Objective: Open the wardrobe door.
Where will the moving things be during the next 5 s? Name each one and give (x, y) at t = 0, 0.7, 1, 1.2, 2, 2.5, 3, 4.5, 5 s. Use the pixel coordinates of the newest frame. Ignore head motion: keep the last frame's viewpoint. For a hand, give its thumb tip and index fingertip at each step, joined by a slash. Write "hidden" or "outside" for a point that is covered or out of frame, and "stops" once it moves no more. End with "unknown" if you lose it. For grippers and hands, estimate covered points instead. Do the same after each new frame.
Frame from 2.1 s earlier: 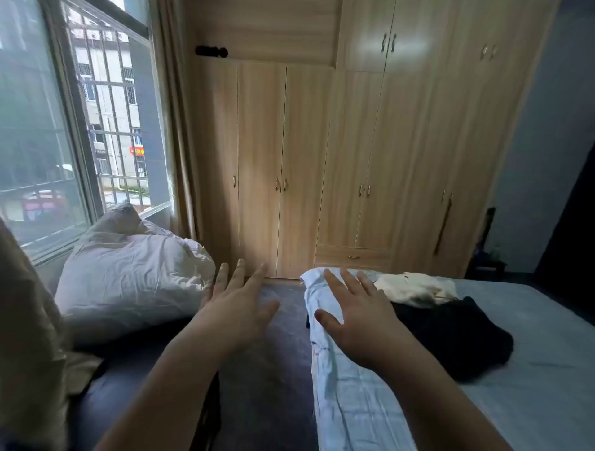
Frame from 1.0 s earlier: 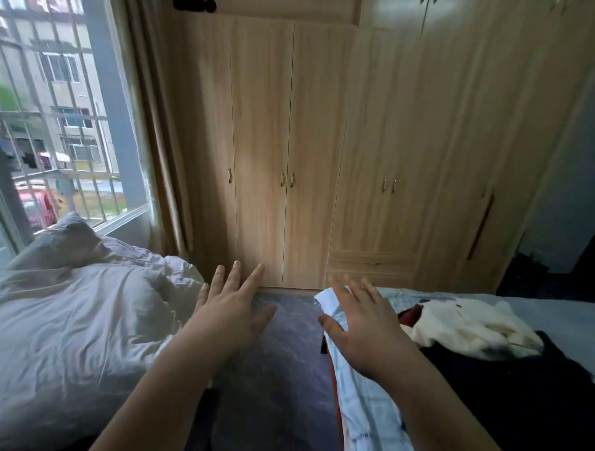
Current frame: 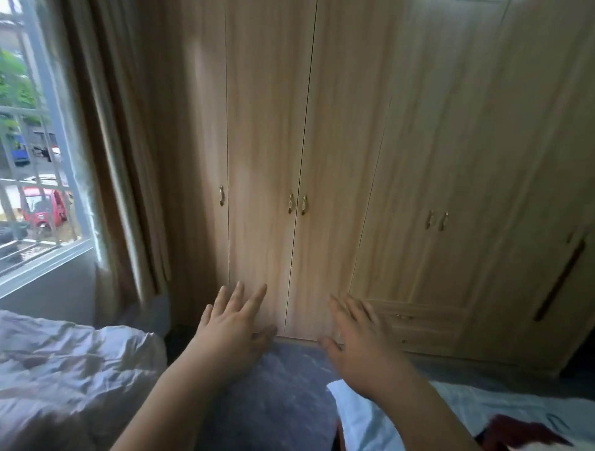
light wood wardrobe door: (337, 177) (337, 177) (337, 177) (337, 177) (337, 177) (346, 185) (351, 191) (378, 209) (378, 209)
left hand: (277, 320)/(263, 275) (277, 240)/(271, 219) (293, 211)/(288, 195) (290, 214)/(284, 201) (284, 205)/(283, 196) (286, 205)/(287, 195) (301, 209)/(302, 201) (299, 217)/(297, 206) (290, 206)/(291, 200)
right hand: (322, 329)/(331, 288) (300, 248)/(308, 231) (311, 217)/(317, 204) (301, 218)/(305, 207) (294, 210)/(302, 203) (299, 209)/(304, 201) (310, 223)/(316, 211) (308, 226)/(311, 212) (297, 219)/(302, 209)

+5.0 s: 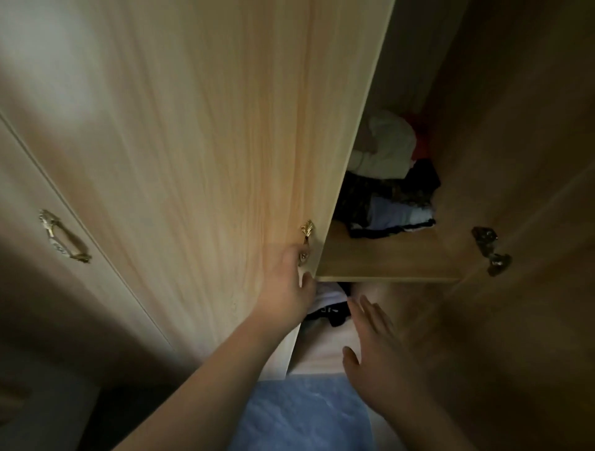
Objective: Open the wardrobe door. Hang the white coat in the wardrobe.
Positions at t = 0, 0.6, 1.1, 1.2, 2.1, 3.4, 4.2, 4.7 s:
light wood wardrobe door: (214, 186) (201, 286) outside outside outside hidden hidden hidden
left hand: (309, 274)/(309, 247) (289, 395)/(279, 344) outside outside outside unknown
right hand: (341, 338)/(352, 289) outside/(328, 395) outside outside outside unknown

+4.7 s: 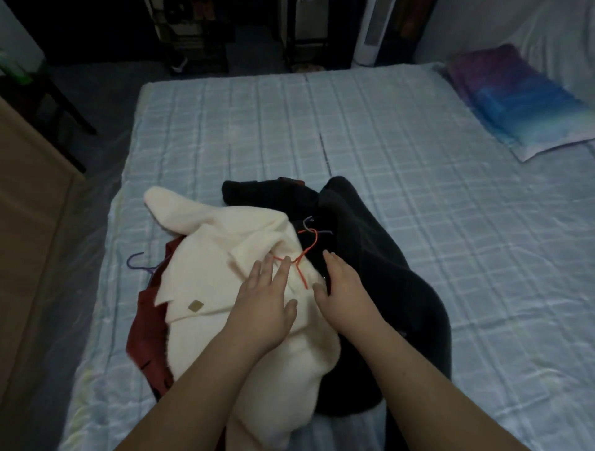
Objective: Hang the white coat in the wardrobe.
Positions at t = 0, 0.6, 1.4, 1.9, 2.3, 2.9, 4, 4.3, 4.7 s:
white coat on a red hanger: (246, 312) (251, 303) (243, 322) (247, 328) (243, 363) hidden hidden hidden hidden
left hand: (294, 296)/(283, 252) (288, 283)/(284, 243) (262, 317)/(255, 273) (249, 316)/(244, 275) (185, 307)/(179, 251) unknown
right hand: (315, 283)/(324, 250) (320, 238)/(314, 239) (300, 283)/(321, 269) (292, 295)/(296, 284) (276, 295)/(274, 265) unknown

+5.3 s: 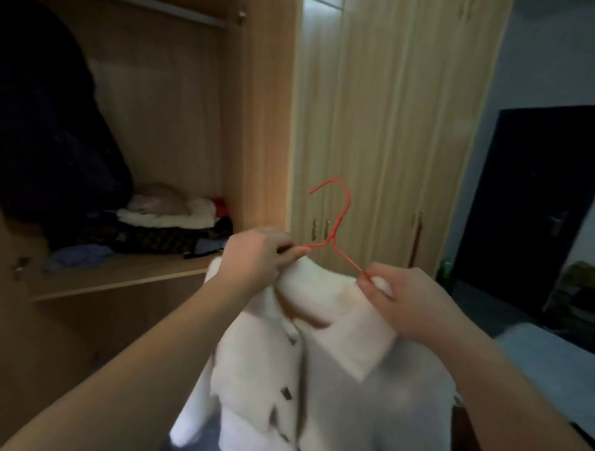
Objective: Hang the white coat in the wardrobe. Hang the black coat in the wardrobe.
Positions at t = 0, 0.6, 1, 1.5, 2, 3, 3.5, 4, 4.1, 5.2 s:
white coat on a red hanger: (321, 386) (141, 289) (150, 226) (181, 180) (185, 136) (208, 88) (212, 105) (208, 117) (208, 117) hidden
left hand: (308, 246)/(282, 256) (136, 188)/(137, 186) (134, 166)/(129, 138) (154, 126)/(147, 102) (159, 90)/(154, 67) (165, 43)/(161, 21) (167, 69)/(167, 52) (195, 138)/(196, 122) (196, 149)/(197, 133) (297, 322)/(313, 305)
right hand: (359, 280)/(372, 289) (172, 201)/(181, 202) (178, 158)/(181, 162) (196, 123)/(199, 127) (198, 78)/(203, 82) (217, 39)/(219, 40) (210, 57)/(220, 43) (209, 132)/(216, 119) (208, 146)/(216, 133) (308, 332)/(333, 321)

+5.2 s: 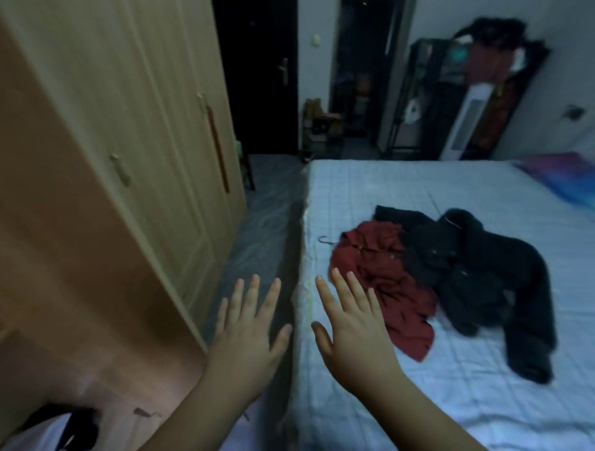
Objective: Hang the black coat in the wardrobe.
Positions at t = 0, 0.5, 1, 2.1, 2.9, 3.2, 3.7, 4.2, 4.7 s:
black coat on a purple hanger: (479, 270) (479, 270) (479, 270) (479, 270) (479, 270) (465, 262) (468, 264) (470, 269) (471, 275)
left hand: (288, 328)/(274, 285) (373, 275)/(368, 242) (480, 276)/(468, 240) (520, 248)/(505, 223) (497, 234)/(482, 215) (483, 238)/(469, 219) (475, 245)/(463, 226) (470, 242)/(459, 223) (473, 246)/(463, 228)
right hand: (316, 325)/(321, 283) (396, 291)/(407, 260) (520, 303)/(530, 272) (558, 262)/(562, 236) (503, 236)/(499, 223) (490, 239)/(487, 235) (497, 243)/(495, 232) (478, 236)/(482, 224) (491, 237)/(490, 238)

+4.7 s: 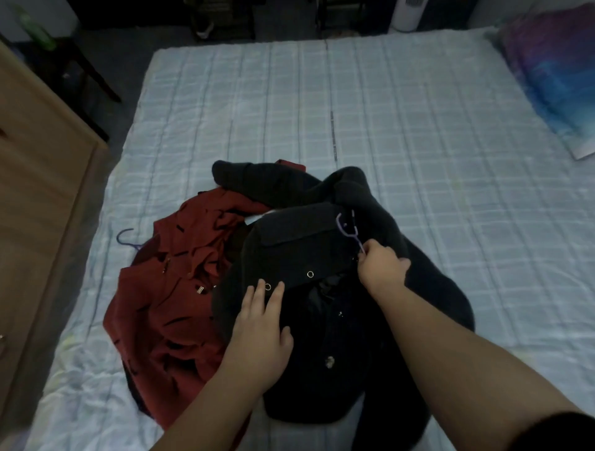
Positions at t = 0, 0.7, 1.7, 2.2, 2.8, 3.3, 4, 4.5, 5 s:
black coat on a purple hanger: (335, 302) (385, 337) outside (412, 426) (467, 412) (414, 413) (427, 431) outside outside
left hand: (287, 322)/(278, 276) (351, 348)/(353, 255) unknown
right hand: (362, 253)/(364, 253) (566, 268)/(549, 265) unknown

